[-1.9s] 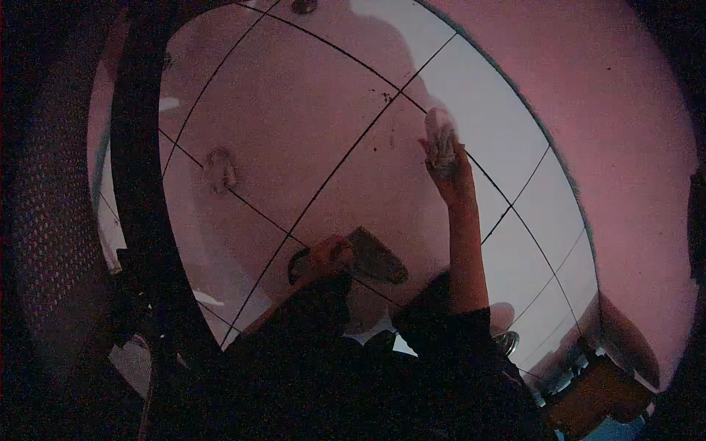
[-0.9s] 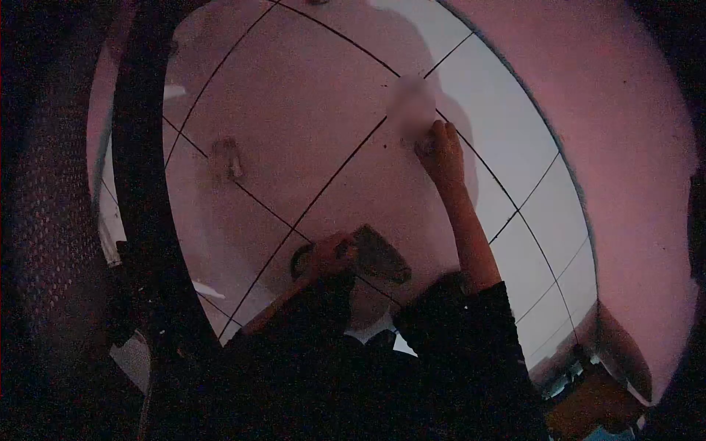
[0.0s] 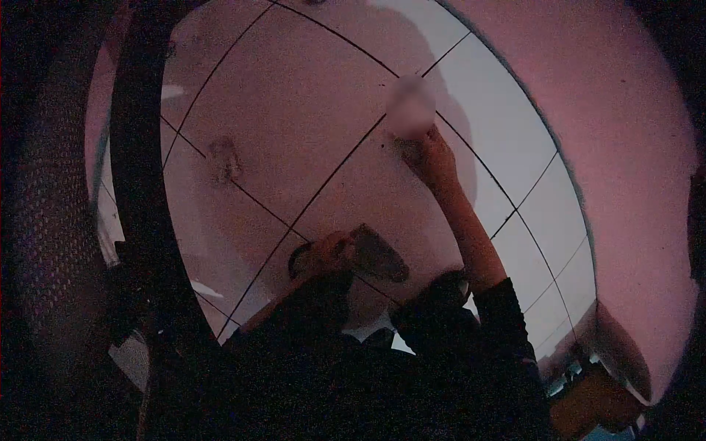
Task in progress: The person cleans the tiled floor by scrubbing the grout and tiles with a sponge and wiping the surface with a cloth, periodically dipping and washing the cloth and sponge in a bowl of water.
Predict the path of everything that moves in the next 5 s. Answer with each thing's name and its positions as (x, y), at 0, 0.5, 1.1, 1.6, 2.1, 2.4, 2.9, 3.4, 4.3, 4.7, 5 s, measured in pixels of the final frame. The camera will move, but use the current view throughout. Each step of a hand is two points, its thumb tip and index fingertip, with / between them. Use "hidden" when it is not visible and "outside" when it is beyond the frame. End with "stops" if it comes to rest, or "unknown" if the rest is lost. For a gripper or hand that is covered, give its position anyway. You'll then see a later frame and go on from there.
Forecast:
pale pink scrubbing sponge: (408, 142) (406, 137) (397, 156) (395, 149) (397, 141) (395, 151) (398, 142) (396, 137) (428, 141) stops
right hand: (403, 143)/(414, 128) (398, 141)/(414, 117) (394, 157)/(409, 139) (389, 157)/(404, 136) (392, 148)/(408, 130) (387, 144)/(408, 128) (392, 147)/(408, 132) (391, 143)/(408, 127) (419, 139)/(439, 125) (421, 133)/(441, 120) (420, 139)/(441, 127)

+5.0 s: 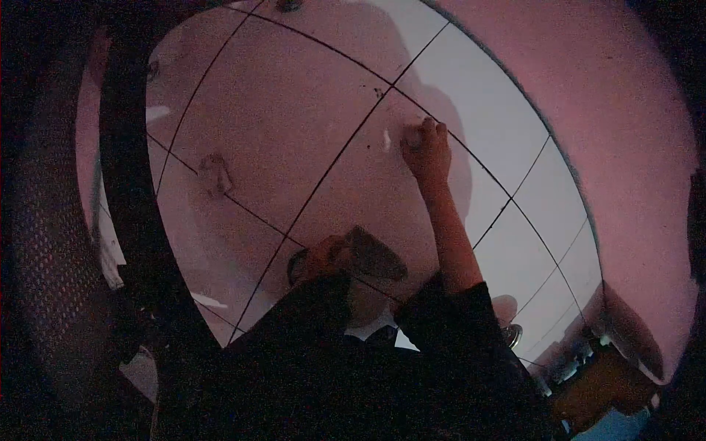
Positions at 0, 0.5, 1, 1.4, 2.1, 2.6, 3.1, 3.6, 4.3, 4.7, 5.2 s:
pale pink scrubbing sponge: (413, 135) (412, 117) (406, 107) (437, 134) (411, 110) (445, 137) (453, 140) (420, 121) (412, 120) (425, 168) (411, 169)
left hand: (348, 251)/(347, 241) (347, 248)/(346, 239) (347, 248)/(345, 237) (330, 245)/(337, 250) (344, 259)/(343, 245) (344, 259)/(343, 245) (346, 256)/(344, 241) (344, 253)/(343, 239) (340, 259)/(340, 244) (344, 257)/(344, 241) (345, 254)/(347, 240)
right hand: (405, 136)/(425, 123) (404, 119)/(426, 103) (399, 111)/(416, 90) (431, 140)/(438, 122) (406, 117)/(410, 91) (442, 143)/(447, 122) (447, 148)/(452, 123) (415, 124)/(420, 104) (407, 123)/(416, 105) (422, 178)/(433, 165) (405, 168)/(419, 161)

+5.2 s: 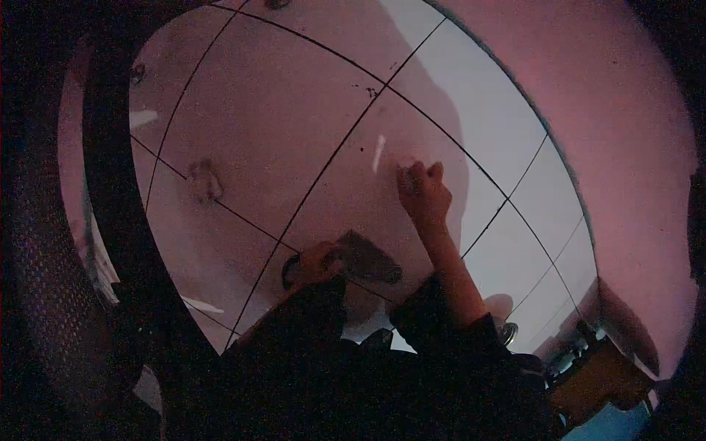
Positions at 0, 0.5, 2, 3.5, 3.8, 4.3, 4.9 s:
pale pink scrubbing sponge: (406, 172) (391, 174) (373, 158) (447, 193) (457, 203) (477, 210) (469, 205)
gray-green cleaning cloth: (364, 258) (367, 259) (341, 242) (384, 123) (400, 136) (421, 172) (390, 152)
left hand: (339, 259)/(342, 244) (340, 264)/(340, 250) (367, 265)/(361, 234) (403, 122)/(399, 90) (417, 143)/(424, 114) (433, 180)/(444, 162) (404, 144)/(395, 115)
right hand: (399, 171)/(415, 164) (385, 174)/(401, 157) (368, 152)/(390, 137) (443, 188)/(450, 194) (457, 196)/(463, 202) (480, 204)/(485, 214) (471, 200)/(478, 208)

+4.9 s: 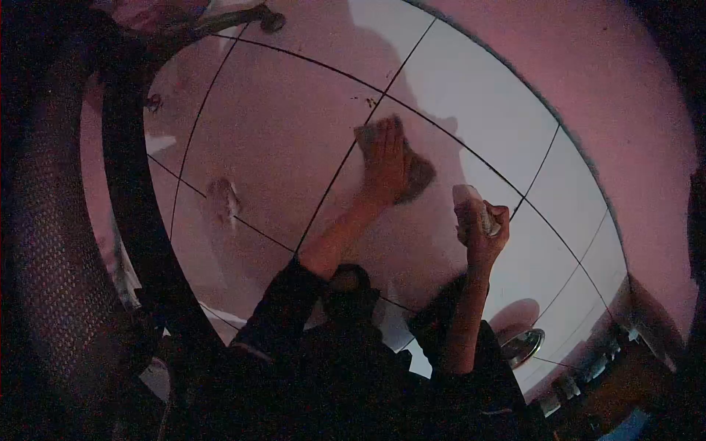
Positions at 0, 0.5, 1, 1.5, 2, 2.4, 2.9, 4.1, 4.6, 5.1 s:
pale pink scrubbing sponge: (473, 206) (460, 200) (448, 162) (391, 124) (391, 123) (393, 129) (476, 185) (524, 220) (527, 237) (573, 240)
gray-green cleaning cloth: (394, 160) (393, 164) (404, 162) (401, 216) (402, 217) (402, 212) (384, 136) (450, 177) (403, 195) (481, 211)
left hand: (408, 151)/(394, 122) (403, 152)/(397, 121) (417, 156)/(416, 125) (416, 218)/(427, 196) (417, 218)/(428, 196) (418, 223)/(425, 194) (397, 129)/(390, 99) (461, 179)/(473, 155) (419, 188)/(414, 157) (491, 219)/(502, 191)
right hand: (474, 201)/(484, 209) (461, 195)/(470, 202) (442, 148)/(457, 154) (384, 122)/(398, 110) (385, 123)/(398, 112) (382, 128)/(397, 114) (470, 182)/(484, 188) (522, 215)/(531, 225) (529, 233)/(533, 241) (575, 240)/(578, 245)

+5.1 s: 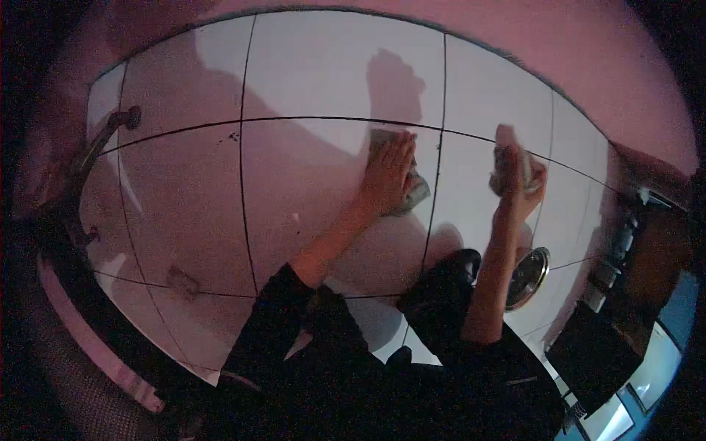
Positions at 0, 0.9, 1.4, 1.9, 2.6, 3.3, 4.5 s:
pale pink scrubbing sponge: (512, 151) (557, 286) (522, 266) (562, 281) (526, 311) (532, 292) (527, 283)
gray-green cleaning cloth: (397, 172) (408, 218) (384, 169) (497, 213) (534, 280) (518, 263) (533, 253)
left hand: (414, 173)/(408, 138) (410, 227)/(436, 215) (391, 129)/(402, 134) (514, 194)/(504, 191) (524, 288)/(545, 277) (513, 265)/(525, 256) (539, 245)/(536, 241)
right hand: (513, 150)/(522, 152) (548, 292)/(563, 279) (524, 267)/(526, 259) (568, 285)/(563, 281) (534, 317)/(530, 309) (540, 296)/(536, 289) (538, 285)/(533, 281)

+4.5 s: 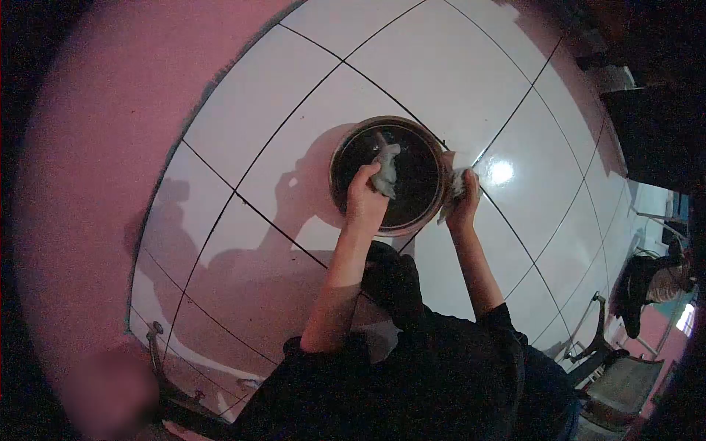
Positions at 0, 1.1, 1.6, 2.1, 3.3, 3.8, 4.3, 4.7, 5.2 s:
pale pink scrubbing sponge: (455, 181) (456, 181) (456, 181) (458, 181) (406, 127) (272, 277) (292, 278) (302, 277) (311, 260)
gray-green cleaning cloth: (386, 168) (399, 170) (414, 182) (412, 185) (176, 319) (207, 315) (214, 306) (217, 304) (215, 312)
left hand: (370, 160)/(382, 151) (413, 166)/(400, 161) (431, 164)/(410, 176) (419, 165)/(411, 174) (163, 333)/(159, 313) (194, 318)/(196, 312) (204, 309)/(189, 309) (221, 305)/(216, 306) (203, 312)/(205, 310)
right hand: (470, 169)/(464, 169) (471, 169)/(463, 170) (471, 169)/(463, 171) (471, 169)/(462, 170) (408, 110)/(409, 111) (254, 277)/(267, 255) (278, 275)/(282, 255) (291, 278)/(297, 256) (297, 258)/(303, 236)

